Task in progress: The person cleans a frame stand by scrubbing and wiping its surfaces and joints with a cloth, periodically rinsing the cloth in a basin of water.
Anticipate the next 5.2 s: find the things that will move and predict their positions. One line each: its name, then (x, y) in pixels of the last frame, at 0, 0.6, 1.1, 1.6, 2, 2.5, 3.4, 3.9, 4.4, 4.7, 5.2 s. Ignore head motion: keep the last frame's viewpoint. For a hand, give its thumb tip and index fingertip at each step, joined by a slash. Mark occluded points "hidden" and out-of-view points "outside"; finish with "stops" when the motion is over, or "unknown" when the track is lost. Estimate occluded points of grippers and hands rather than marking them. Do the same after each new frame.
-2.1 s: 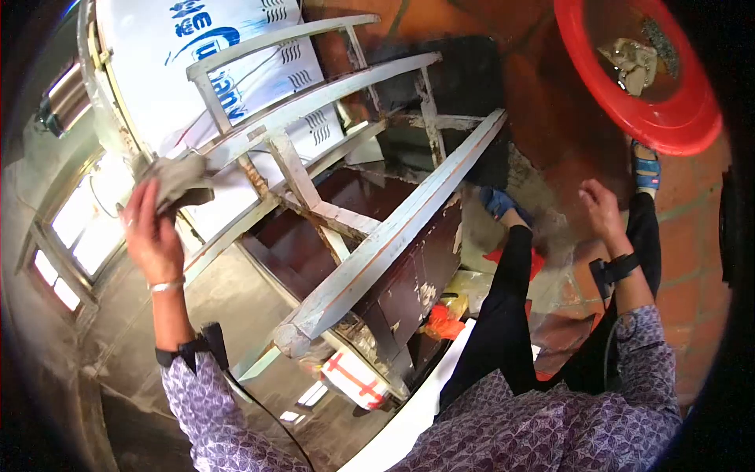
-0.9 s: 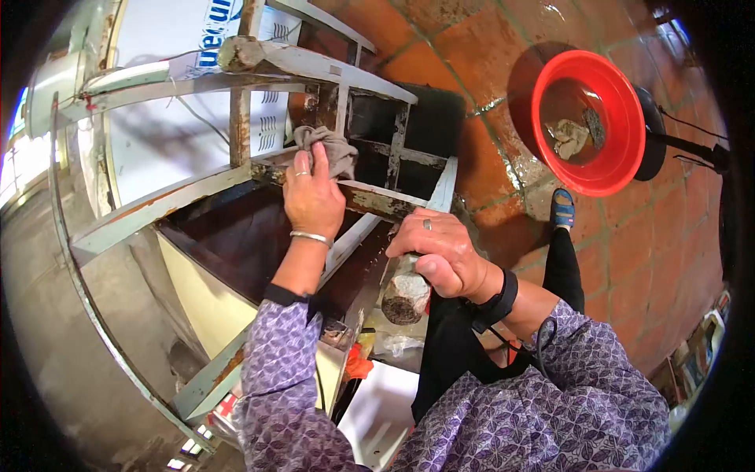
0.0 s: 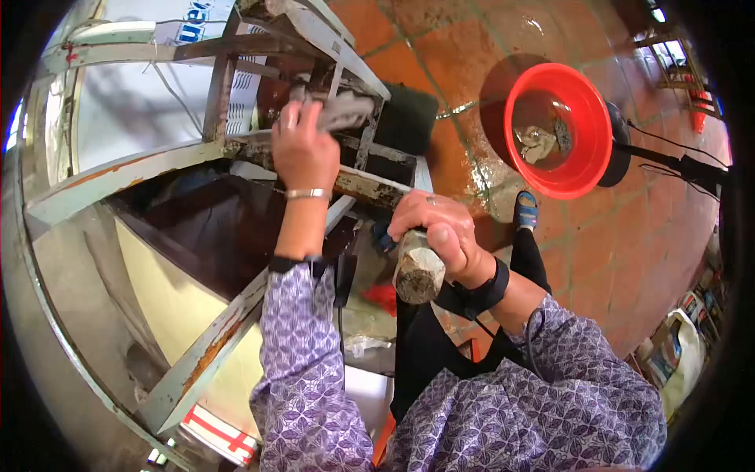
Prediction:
grey cleaning cloth: (335, 111) (330, 155) (405, 183) (357, 84) (301, 186) (310, 190) (312, 134) (324, 71) (337, 76) (327, 49) (296, 37)
left hand: (315, 130)/(316, 104) (324, 184)/(316, 157) (398, 205)/(390, 187) (338, 103)/(339, 78) (306, 221)/(293, 201) (317, 213)/(299, 199) (307, 129)/(288, 117) (306, 36)/(293, 45) (332, 45)/(308, 49) (330, 32)/(307, 39) (301, 18)/(273, 23)

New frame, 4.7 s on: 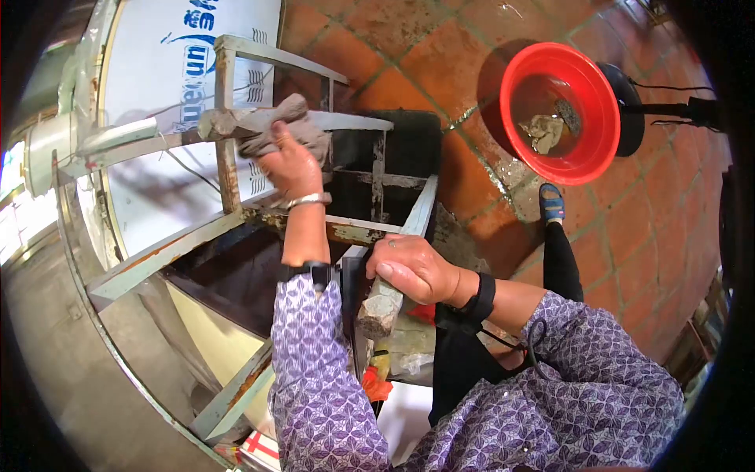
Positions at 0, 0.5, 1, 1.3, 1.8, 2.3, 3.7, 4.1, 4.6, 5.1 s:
grey cleaning cloth: (287, 130) (256, 133) (264, 131) (292, 136) (298, 139) (324, 177) (399, 185) (311, 157) (314, 144) (346, 215)
left hand: (281, 118)/(271, 124) (250, 120)/(235, 125) (254, 122)/(249, 129) (274, 122)/(266, 125) (296, 122)/(278, 128) (328, 171)/(309, 159) (319, 196)/(292, 181) (306, 195)/(295, 184) stops
right hand: (384, 266)/(380, 272) (383, 269)/(381, 273) (386, 267)/(382, 272) (387, 266)/(383, 273) (388, 267)/(383, 273) (389, 267)/(384, 271) (404, 187)/(400, 174) (318, 177)/(321, 162) (327, 145)/(323, 133) (371, 217)/(363, 210)

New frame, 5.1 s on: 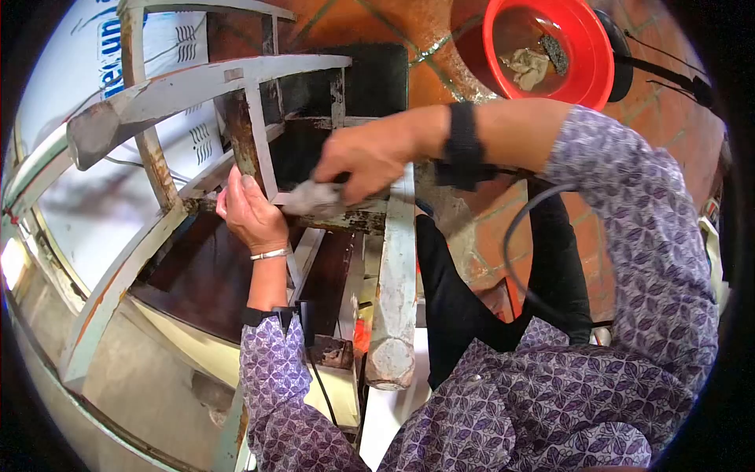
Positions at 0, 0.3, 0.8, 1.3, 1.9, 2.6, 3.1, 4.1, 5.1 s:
grey cleaning cloth: (309, 198) (278, 192) (245, 111) (229, 39) (169, 42) (396, 60) (123, 104) (163, 133) (206, 56)
left hand: (248, 176)/(239, 160) (254, 177)/(238, 161) (254, 176)/(241, 165) (261, 172)/(237, 163) (277, 169)/(238, 164) (272, 169)/(237, 164) (265, 173)/(237, 173) (264, 185)/(235, 178) (239, 182)/(215, 187)
right hand: (344, 197)/(331, 186) (308, 194)/(295, 184) (272, 111)/(274, 97) (251, 33)/(258, 26) (231, 49)/(227, 33) (410, 71)/(405, 61) (125, 75)/(133, 72) (167, 108)/(159, 120) (219, 52)/(211, 56)

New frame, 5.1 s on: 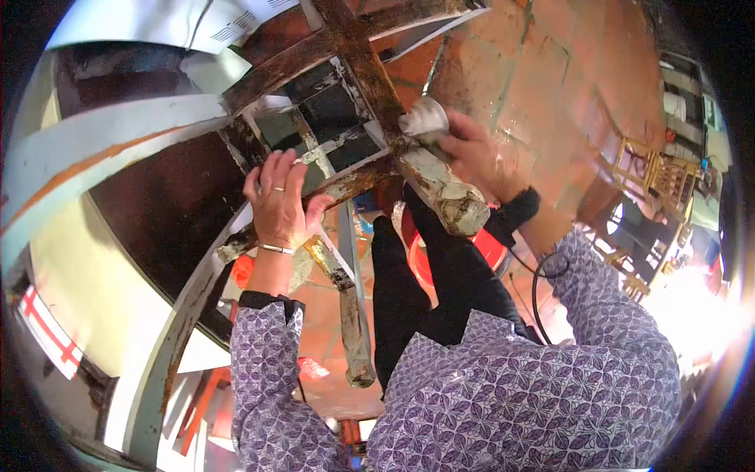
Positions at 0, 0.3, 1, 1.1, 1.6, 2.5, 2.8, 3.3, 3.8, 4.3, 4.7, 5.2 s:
grey cleaning cloth: (425, 122) (371, 229) (282, 125) (262, 114) (264, 116) (374, 187) (429, 169) (357, 127) (373, 134) (223, 88) (217, 97) (248, 90)
left hand: (324, 190)/(303, 165) (265, 170)/(243, 151) (266, 175)/(242, 152) (265, 174)/(241, 152) (270, 172)/(242, 153) (285, 166)/(240, 150) (282, 169)/(237, 152) (262, 184)/(223, 174) (259, 196)/(219, 181) (274, 175)/(228, 160) (274, 172)/(226, 160) (277, 176)/(228, 168)
right hand: (434, 144)/(424, 124) (380, 231)/(375, 211) (270, 143)/(268, 143) (266, 123)/(264, 121) (268, 130)/(263, 121) (407, 230)/(390, 217) (451, 196)/(433, 180) (375, 138)/(366, 138) (362, 122)/(355, 124) (301, 111)/(295, 111) (246, 108)/(232, 102) (263, 106)/(247, 93)

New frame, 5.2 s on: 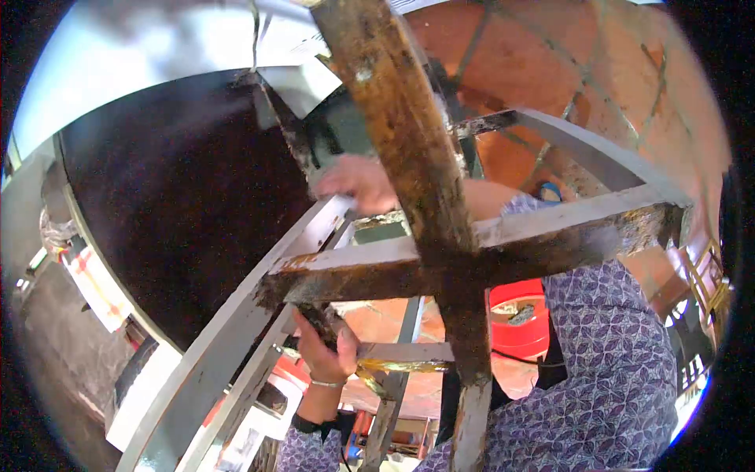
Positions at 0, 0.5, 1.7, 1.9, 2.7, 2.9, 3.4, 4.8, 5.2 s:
grey cleaning cloth: (321, 183) hidden (330, 178) (321, 182) (513, 159) (497, 128) (469, 130) (439, 127) (435, 123)
left hand: (346, 329)/(293, 303) (339, 328)/(288, 301) (342, 324)/(291, 297) (338, 321)/(290, 296) (315, 268)/(285, 249) (293, 241)/(275, 217) (360, 146)/(314, 118) (322, 163)/(274, 147) (309, 167)/(260, 153)
right hand: (340, 210)/(320, 188) (371, 159)/(366, 159) (353, 195)/(328, 177) (334, 220)/(312, 197) (517, 182)/(522, 145) (501, 174)/(508, 127) (480, 132)/(461, 120) (440, 138)/(448, 138) (447, 119)/(443, 129)

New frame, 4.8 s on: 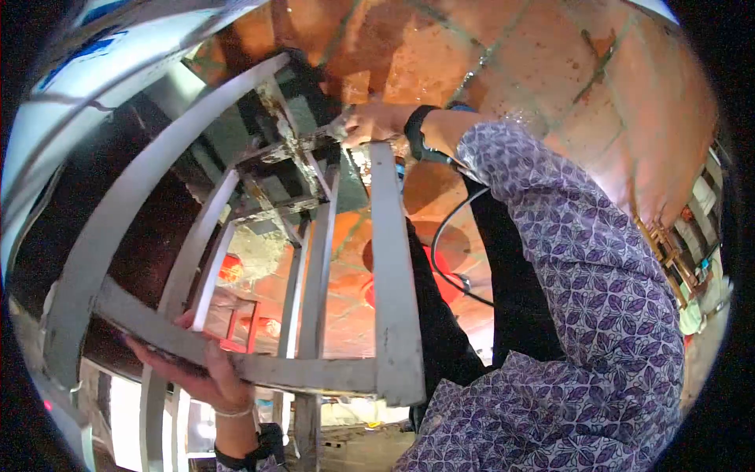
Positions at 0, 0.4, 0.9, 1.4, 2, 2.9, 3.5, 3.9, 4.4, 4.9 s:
grey cleaning cloth: (343, 127) (347, 161) (367, 92) (370, 105) (380, 174) (388, 314) (417, 411) (67, 340) (125, 306) (127, 327)
left hand: (206, 342)/(131, 325) (186, 323)/(118, 315) (198, 344)/(132, 341) (202, 346)/(133, 341) (207, 346)/(133, 345) (210, 349)/(143, 339) (216, 349)/(146, 339) (216, 352)/(144, 355) (215, 350)/(152, 339) (220, 334)/(158, 321)
right hand: (347, 148)/(355, 139) (370, 163)/(359, 162) (358, 97)/(361, 102) (359, 97)/(354, 105) (376, 162)/(368, 147) (383, 318)/(373, 255) (409, 419)/(385, 379) (134, 411)/(110, 347) (163, 338)/(172, 317) (121, 342)/(140, 301)

